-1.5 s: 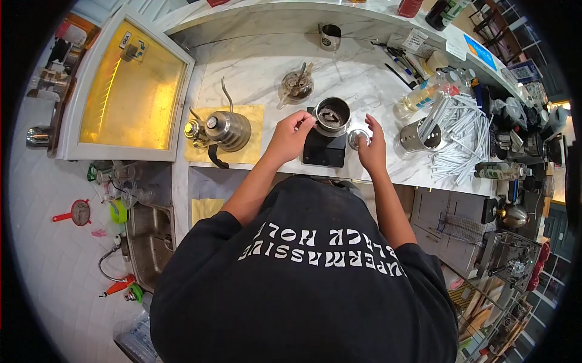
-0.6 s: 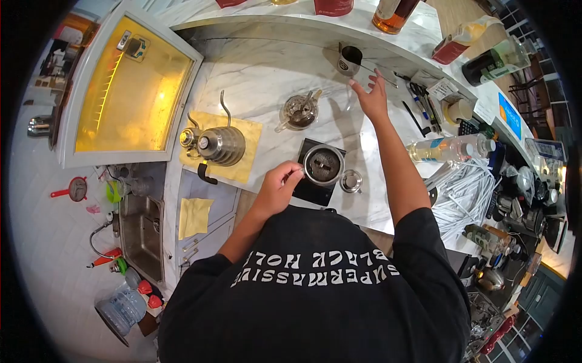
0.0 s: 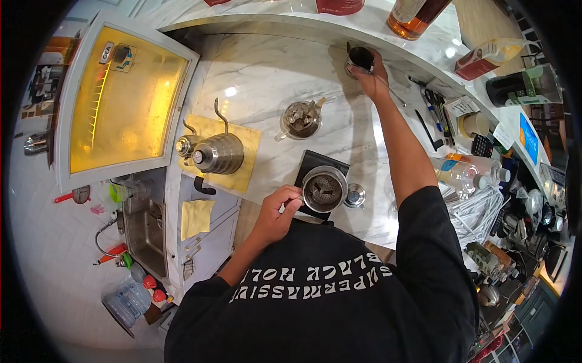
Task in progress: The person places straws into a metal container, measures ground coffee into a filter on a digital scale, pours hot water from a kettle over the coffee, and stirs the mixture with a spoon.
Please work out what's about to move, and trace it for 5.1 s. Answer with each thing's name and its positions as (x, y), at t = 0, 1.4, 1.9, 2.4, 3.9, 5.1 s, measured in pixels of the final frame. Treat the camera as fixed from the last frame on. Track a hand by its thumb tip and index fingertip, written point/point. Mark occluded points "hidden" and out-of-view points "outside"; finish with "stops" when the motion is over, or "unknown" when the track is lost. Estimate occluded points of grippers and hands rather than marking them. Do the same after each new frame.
metal drip coffee filter: (324, 189) (337, 155) (345, 144) stops
small steel pitcher: (359, 62) hidden hidden hidden (337, 149) (337, 149)
long twisted bar spoon: (391, 92) (376, 182) stops
glass of dark coffee: hidden (320, 185) (320, 185) (320, 185) (310, 202) (159, 256)
left hand: (299, 201)/(301, 201) (309, 160)/(312, 164) (324, 146)/(324, 148) (322, 147)/(323, 144) (270, 244)/(270, 240) (192, 278)/(193, 275)
right hand: (349, 68)/(370, 49) (361, 191)/(383, 165) (369, 194)/(390, 172) (365, 200)/(383, 179) (301, 220)/(307, 195) (162, 269)/(144, 260)

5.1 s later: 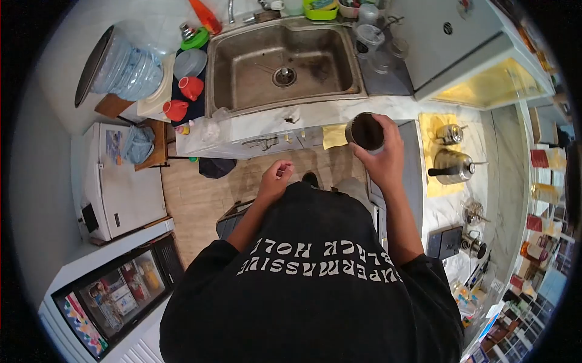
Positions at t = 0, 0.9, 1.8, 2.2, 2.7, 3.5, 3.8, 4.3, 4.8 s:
glass of dark coffee: (366, 132) (288, 108) (287, 108) (287, 108) (287, 108) (287, 108) (287, 108) hidden hidden
left hand: (291, 168)/(291, 165) (260, 180)/(259, 179) (267, 174)/(266, 172) (305, 165)/(305, 163) (389, 206)/(388, 201) (439, 240)/(439, 237) (454, 233)/(455, 229) (477, 238)/(479, 232) (437, 239)/(438, 228)
right hand: (356, 145)/(374, 116) (281, 121)/(284, 94) (312, 135)/(331, 103) (369, 177)/(387, 162) (422, 239)/(436, 235) (445, 269)/(451, 267) (452, 266)/(456, 266) (462, 251)/(470, 259) (450, 261)/(456, 265)

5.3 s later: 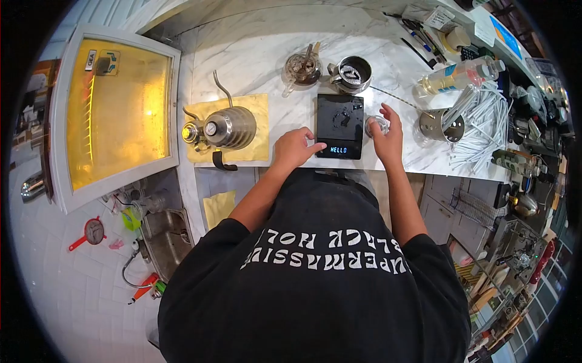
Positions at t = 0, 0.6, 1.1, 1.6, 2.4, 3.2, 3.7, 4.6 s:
metal drip coffee filter: (354, 73) (353, 73) (354, 71) (354, 70) (359, 91) (355, 110) (371, 77) (370, 67)
small steel pitcher: (345, 84) (350, 87) (352, 87) (350, 87) (354, 107) (352, 123) (364, 92) (361, 77)
long twisted bar spoon: (394, 96) (401, 100) (406, 101) (405, 101) (409, 124) (406, 141) (413, 108) (412, 102)
left hand: (323, 148)/(310, 141) (319, 100)/(308, 88) (339, 85)/(333, 77) (334, 81)/(331, 73) (333, 103)/(331, 92) (328, 122)/(325, 111) (346, 87)/(343, 77) (303, 93)/(294, 84)
right hand: (372, 121)/(383, 106) (351, 96)/(376, 68) (344, 91)/(350, 63) (345, 89)/(352, 68) (345, 110)/(356, 87) (341, 128)/(352, 102) (356, 95)/(365, 74) (365, 97)/(380, 79)

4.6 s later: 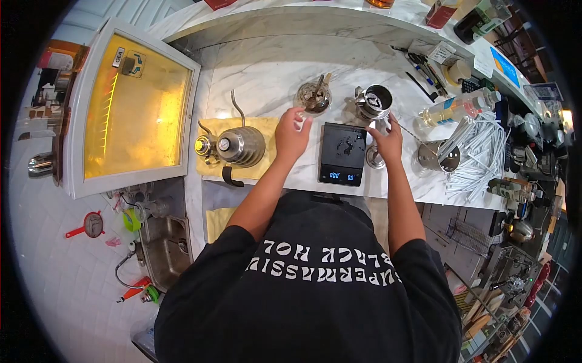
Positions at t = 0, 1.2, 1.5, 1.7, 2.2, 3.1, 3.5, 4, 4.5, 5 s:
empty clear glass: hidden hidden (157, 209) (157, 209) (157, 209) (174, 209) (179, 219) (251, 226) (359, 176) (351, 146)
left hand: (312, 120)/(304, 111) (262, 253)/(257, 247) (224, 273)/(219, 268) (205, 281)/(201, 276) (191, 283)/(187, 278) (184, 275)/(181, 270) (191, 277)/(187, 272) (222, 254)/(219, 246) (301, 220)/(297, 210) (310, 203)/(307, 193)
right hand: (369, 127)/(384, 111) (301, 223)/(300, 206) (235, 239)/(231, 224) (200, 239)/(196, 223) (155, 221)/(146, 206) (174, 222)/(166, 199) (179, 235)/(173, 209) (247, 246)/(253, 211) (347, 193)/(374, 161) (341, 162)/(363, 133)

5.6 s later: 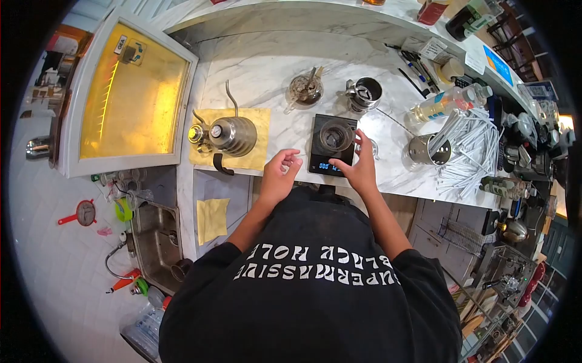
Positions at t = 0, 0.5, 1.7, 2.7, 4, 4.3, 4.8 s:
metal drip coffee filter: (366, 93) (367, 93) (347, 111) (338, 141) (342, 153) stops
glass teapot with coffee grounds: (306, 89) (306, 89) (306, 89) (306, 89) (303, 89) (292, 104) (318, 171)
short metal spoon: (311, 78) (311, 78) (311, 78) (311, 78) (308, 77) (300, 93) (353, 169)
left hand: (300, 162)/(298, 153) (350, 98)/(343, 91) (325, 114)/(324, 122) (316, 143)/(316, 145) (295, 98)/(293, 106) (275, 111)/(282, 116) (301, 198)/(310, 201)
right hand: (333, 159)/(358, 130) (362, 157)/(377, 143) (369, 162)/(382, 149) (366, 166)/(377, 152) (379, 183)/(388, 168) (379, 179)/(388, 160) (347, 201)/(358, 172)

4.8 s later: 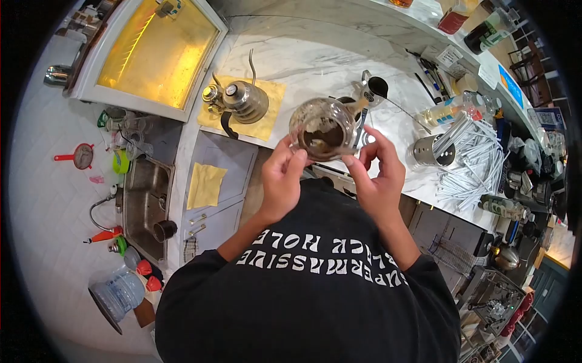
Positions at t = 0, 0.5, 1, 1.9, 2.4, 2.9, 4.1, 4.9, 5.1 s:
glass teapot with coffee grounds: (323, 128) (327, 135) (335, 133) (287, 121) (311, 126) (324, 133) (311, 131) (307, 107) (296, 89)
short metal spoon: (358, 130) (343, 153) (358, 153) (358, 117) (354, 145) (351, 155) (346, 151) (347, 123) (372, 109)
left hand: (302, 152)/(310, 159) (312, 165)/(318, 161) (319, 163)/(325, 159) (273, 144)/(284, 144) (294, 154)/(301, 156) (309, 162)/(313, 162) (297, 159)/(304, 150) (293, 133)/(299, 129) (283, 113)/(288, 111)
right hand: (347, 158)/(363, 129) (351, 171)/(350, 158) (369, 162)/(365, 152) (370, 123)/(366, 113) (375, 160)/(371, 152) (365, 163)/(361, 154) (365, 163)/(361, 156) (374, 127)/(363, 121) (397, 118)/(389, 111)

